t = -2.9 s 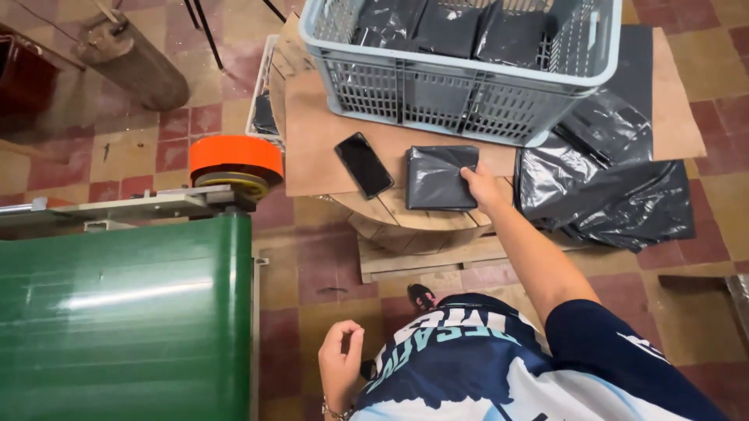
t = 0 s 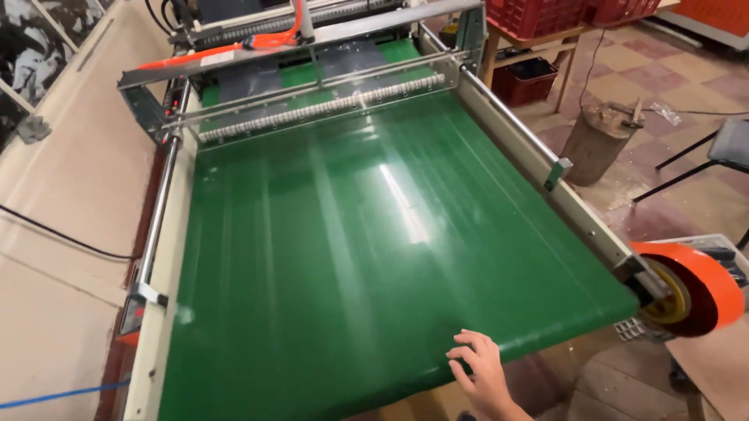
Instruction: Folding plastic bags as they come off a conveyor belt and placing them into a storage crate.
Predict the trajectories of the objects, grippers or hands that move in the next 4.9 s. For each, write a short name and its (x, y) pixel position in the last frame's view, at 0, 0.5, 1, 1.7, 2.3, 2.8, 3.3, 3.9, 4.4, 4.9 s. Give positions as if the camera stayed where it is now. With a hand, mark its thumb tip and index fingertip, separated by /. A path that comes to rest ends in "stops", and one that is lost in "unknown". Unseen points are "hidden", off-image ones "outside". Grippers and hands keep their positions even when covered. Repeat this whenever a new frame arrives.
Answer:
black plastic bag: hidden hidden (406, 136) (433, 245) (434, 246) (433, 260) (429, 286) (420, 282) (422, 295) (428, 294)
right hand: (453, 362)/(451, 358) (510, 327)/(508, 325) (520, 292)/(525, 280) (502, 286)/(535, 279) (512, 279)/(518, 280) (532, 318)/(532, 300) (465, 234)/(463, 248) (433, 242)/(433, 231) (486, 294)/(480, 290) (423, 307)/(417, 279)

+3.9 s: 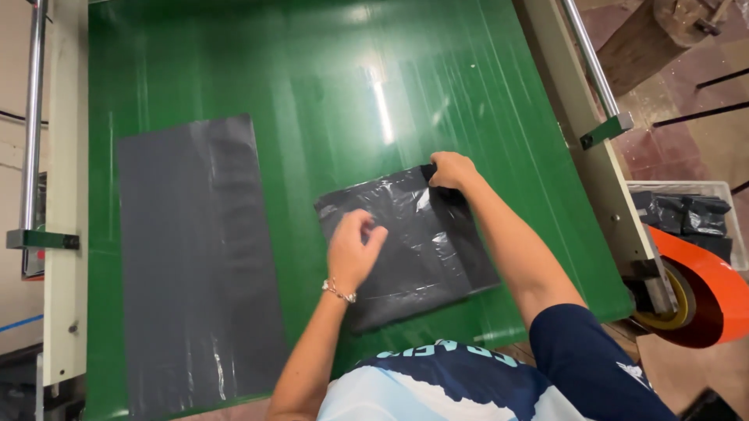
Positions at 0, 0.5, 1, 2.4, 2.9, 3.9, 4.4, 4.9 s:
black plastic bag: (407, 246) (408, 271) (417, 283) (452, 270) (444, 273) stops
black plastic bag: (199, 267) (199, 267) (199, 267) (199, 267) (199, 267) (179, 277) (184, 273) (184, 274)
left hand: (384, 229)/(370, 220) (317, 259)/(358, 255) (416, 287)/(400, 253) (425, 260)/(409, 258) (318, 391)/(286, 345) (232, 391)/(209, 354) (261, 393)/(240, 361) (240, 368)/(236, 358)
right hand: (430, 183)/(433, 166) (482, 275)/(478, 275) (408, 298)/(406, 258) (470, 284)/(465, 282) (380, 352)/(370, 335) (260, 322)/(234, 323) (276, 333)/(284, 310) (280, 347)/(283, 332)

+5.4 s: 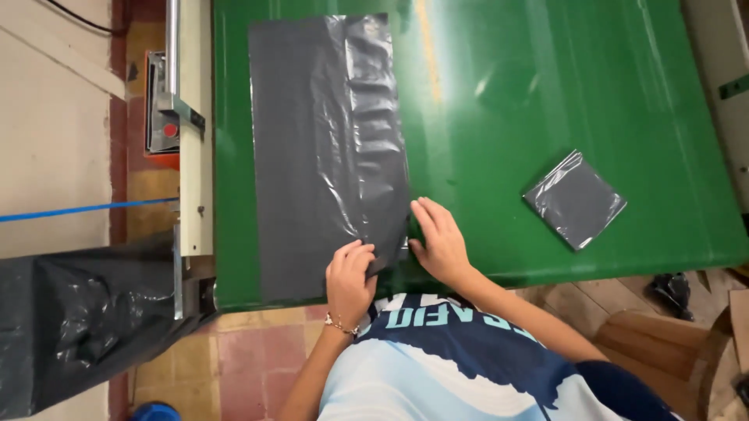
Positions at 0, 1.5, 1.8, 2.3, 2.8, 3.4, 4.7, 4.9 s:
black plastic bag: (329, 158) (358, 153) (357, 151) (359, 152) (361, 160) (358, 185) (388, 190) (405, 188)
left hand: (376, 270)/(374, 261) (285, 104)/(259, 95) (303, 217)/(299, 235) (331, 199)/(307, 187) (324, 165)/(336, 155) (314, 221)/(277, 188) (361, 178)/(356, 175) (376, 185)/(373, 177)
right hand: (414, 239)/(413, 204) (403, 105)/(426, 92) (432, 195)/(441, 178) (432, 153)/(443, 128) (394, 102)/(399, 89) (435, 202)/(426, 191) (420, 183)/(436, 158) (444, 179)/(447, 171)

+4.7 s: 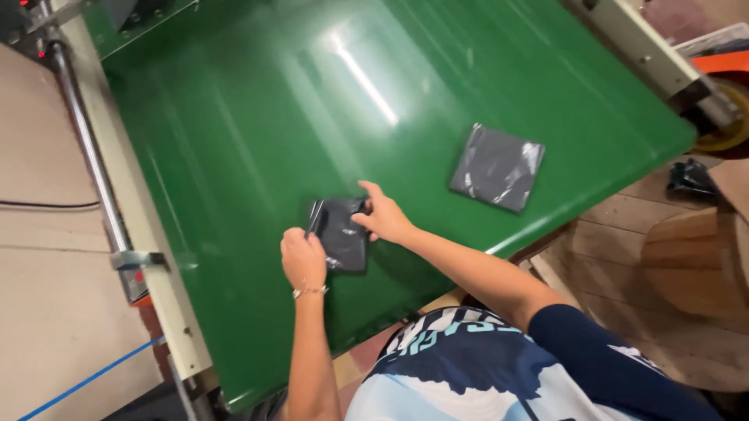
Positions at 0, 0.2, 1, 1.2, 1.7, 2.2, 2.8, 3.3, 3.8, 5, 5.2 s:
black plastic bag: (339, 234) (347, 227) (486, 165) (489, 166) (511, 172) (717, 287) outside outside stops
black plastic bag: hidden hidden hidden hidden hidden hidden hidden hidden outside (462, 119) (469, 125)
left hand: (311, 236)/(304, 236) (319, 238)/(312, 234) (466, 152)/(454, 150) (479, 156)/(456, 142) (503, 163)/(496, 151) outside outside (737, 354)/(726, 327) (602, 336)/(599, 319) (513, 265)/(500, 224) (507, 261)/(501, 224)
right hand: (355, 218)/(361, 188) (370, 205)/(370, 197) (515, 154)/(522, 128) (520, 151)/(521, 131) (539, 163)/(555, 119) outside outside outside outside (537, 149)/(572, 126) (553, 165)/(567, 160)

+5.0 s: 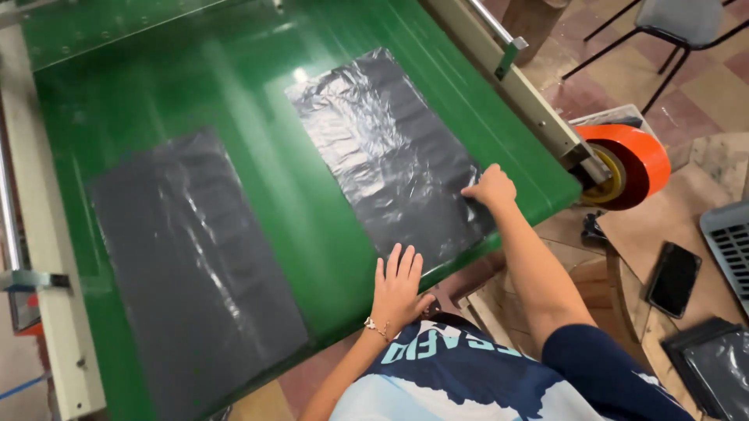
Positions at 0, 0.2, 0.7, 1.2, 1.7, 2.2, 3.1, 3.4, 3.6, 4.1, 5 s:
black plastic bag: (392, 158) (397, 164) (421, 162) (423, 176) (416, 176) (418, 175) (430, 196) (436, 192) (428, 192) (452, 200) (452, 194)
left hand: (431, 298)/(420, 257) (427, 295)/(422, 258) (398, 279)/(401, 270) (357, 148)/(350, 149) (368, 153)/(357, 147) (329, 188)/(364, 182) (418, 228)/(384, 198) (403, 242)/(395, 246) (406, 264)/(403, 236) (424, 191)/(431, 217) (330, 343)/(286, 308)
right hand: (461, 194)/(491, 177) (473, 208)/(486, 205) (500, 199)/(489, 194) (478, 103)/(453, 138) (427, 138)/(429, 119) (475, 174)/(470, 167) (434, 191)/(439, 158) (429, 241)/(415, 205) (420, 252)/(409, 224) (456, 241)/(439, 234) (363, 295)/(348, 281)

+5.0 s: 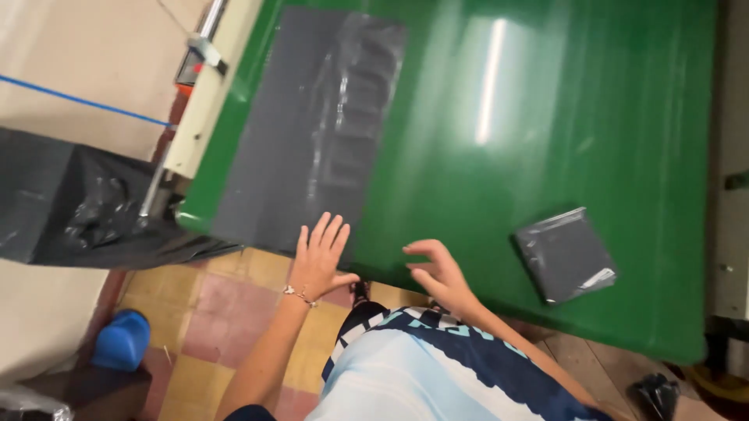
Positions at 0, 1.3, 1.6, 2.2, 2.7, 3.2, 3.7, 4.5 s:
black plastic bag: (314, 134) (339, 158) (361, 150) (358, 155) (337, 155) (344, 165) (347, 164) (366, 175)
left hand: (356, 280)/(347, 227) (253, 185)/(256, 178) (306, 79)/(303, 75) (315, 73)/(302, 65) (257, 102)/(288, 108) (339, 158)/(331, 125) (291, 183)/(286, 181) (337, 153)/(328, 149)
right hand: (412, 270)/(409, 249) (377, 231)/(367, 223) (403, 117)/(400, 113) (400, 101)/(408, 89) (380, 159)/(371, 153) (313, 152)/(319, 121) (321, 189)/(313, 153) (380, 184)/(376, 189)

